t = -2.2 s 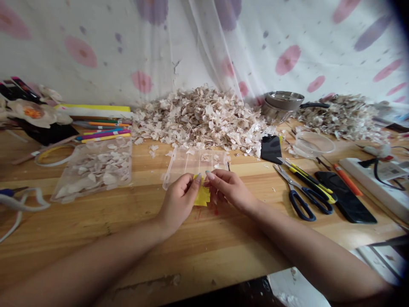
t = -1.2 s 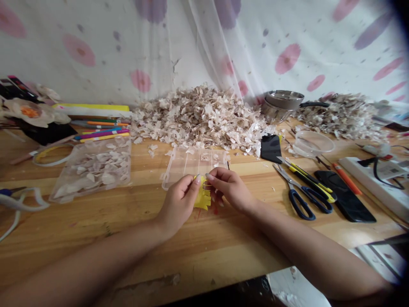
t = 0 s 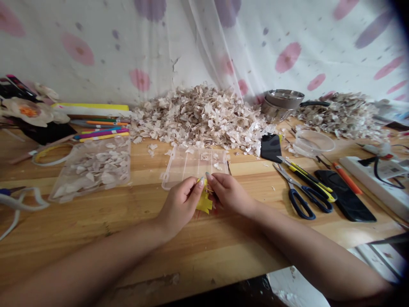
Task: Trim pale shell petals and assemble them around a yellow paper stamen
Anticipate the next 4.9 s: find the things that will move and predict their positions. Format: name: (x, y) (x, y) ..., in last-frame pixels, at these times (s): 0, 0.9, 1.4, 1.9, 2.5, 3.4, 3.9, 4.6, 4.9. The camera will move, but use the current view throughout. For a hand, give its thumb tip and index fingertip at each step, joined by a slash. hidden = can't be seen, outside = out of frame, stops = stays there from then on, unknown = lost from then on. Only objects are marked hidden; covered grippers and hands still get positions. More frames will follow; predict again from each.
yellow fringed paper strip: (204, 199) (202, 203) (202, 202) (200, 202) (198, 192) (197, 181) stops
left hand: (204, 183)/(202, 194) (201, 187)/(202, 196) (202, 185)/(201, 197) (204, 186)/(204, 197) (197, 180)/(197, 187) (200, 178)/(198, 183) (201, 180)/(198, 190) stops
right hand: (204, 176)/(212, 192) (206, 184)/(208, 184) (208, 182)/(210, 187) (208, 177)/(213, 195) (203, 185)/(204, 191) (203, 184)/(203, 184) (205, 181)/(204, 182) (203, 186)/(203, 179) (206, 184)/(202, 179)

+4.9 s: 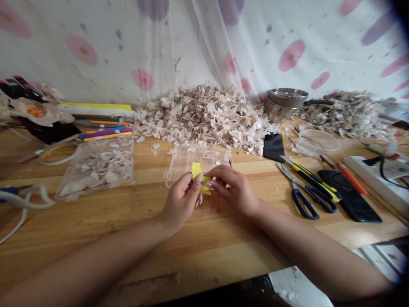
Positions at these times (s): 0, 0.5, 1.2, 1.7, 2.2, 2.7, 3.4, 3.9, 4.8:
yellow fringed paper strip: (201, 177) (201, 179) (206, 182) (207, 186) (207, 187) (206, 185) (201, 181) stops
left hand: (202, 179)/(201, 187) (203, 180)/(200, 189) (209, 187)/(206, 198) (211, 192)/(206, 206) (209, 192)/(206, 203) (206, 188)/(204, 199) (204, 184)/(204, 194) (199, 179)/(200, 193) (198, 181)/(200, 193)
right hand: (209, 183)/(205, 178) (209, 183)/(205, 182) (212, 177)/(216, 185) (214, 177)/(220, 187) (213, 177)/(214, 183) (213, 181)/(212, 184) (208, 188)/(208, 186) (215, 185)/(211, 182) (214, 185)/(207, 179)

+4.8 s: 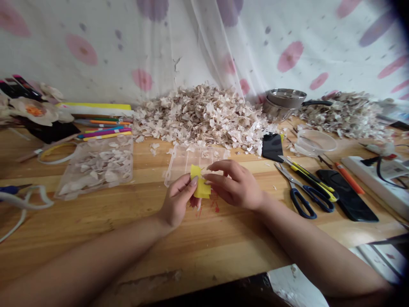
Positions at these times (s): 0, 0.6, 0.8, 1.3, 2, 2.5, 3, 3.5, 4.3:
yellow fringed paper strip: (200, 182) (199, 183) (199, 180) (200, 176) (202, 175) (202, 176) (201, 174) (208, 182) (205, 178)
left hand: (196, 180)/(199, 192) (197, 179)/(199, 193) (198, 178)/(198, 192) (198, 177)/(199, 182) (202, 182)/(202, 178) (202, 184)/(204, 178) (202, 183)/(204, 181) (200, 185)/(208, 177) (200, 182)/(204, 173)
right hand: (213, 184)/(206, 179) (213, 184)/(208, 182) (212, 182)/(208, 181) (207, 178)/(210, 178) (212, 179)/(213, 180) (211, 182)/(206, 175) (213, 182)/(205, 179) (219, 167)/(214, 168) (219, 181)/(218, 180)

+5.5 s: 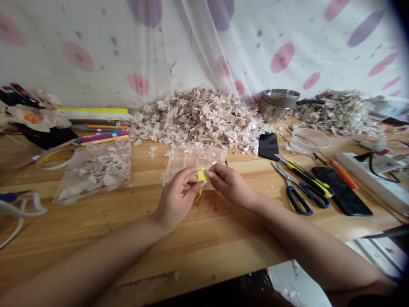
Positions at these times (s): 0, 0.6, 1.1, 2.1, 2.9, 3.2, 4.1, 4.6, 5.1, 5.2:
yellow fringed paper strip: (201, 178) (208, 184) (204, 180) (206, 179) (200, 170) (200, 170) (202, 172) (202, 181) stops
left hand: (202, 184)/(199, 170) (200, 188)/(202, 174) (194, 180)/(203, 186) (205, 181)/(204, 170) (202, 172)/(197, 163) (201, 173)/(196, 163) (203, 180)/(203, 168) (195, 178)/(201, 176) (207, 181)/(201, 176) (207, 180)/(202, 175)
right hand: (207, 174)/(213, 183) (204, 184)/(212, 192) (207, 178)/(210, 184) (206, 173)/(216, 184) (209, 169)/(209, 175) (205, 174)/(204, 176) (208, 173)/(211, 176) stops

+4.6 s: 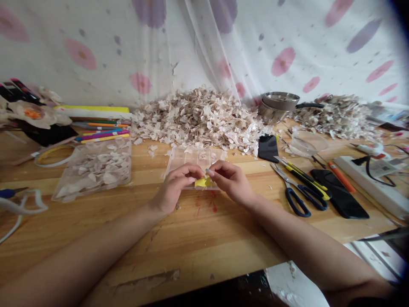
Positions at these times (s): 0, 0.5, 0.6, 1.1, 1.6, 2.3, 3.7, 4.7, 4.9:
left hand: (195, 178)/(202, 176) (207, 181)/(201, 176) (207, 180)/(202, 175) (209, 185)/(203, 178) (205, 181)/(202, 174) stops
right hand: (208, 173)/(210, 176) (209, 174)/(210, 178) (209, 174)/(210, 178) (207, 176)/(212, 186) (208, 174)/(210, 179) (208, 175)/(206, 174) (214, 166)/(217, 178) (219, 169)/(215, 167) (218, 176)/(212, 169)

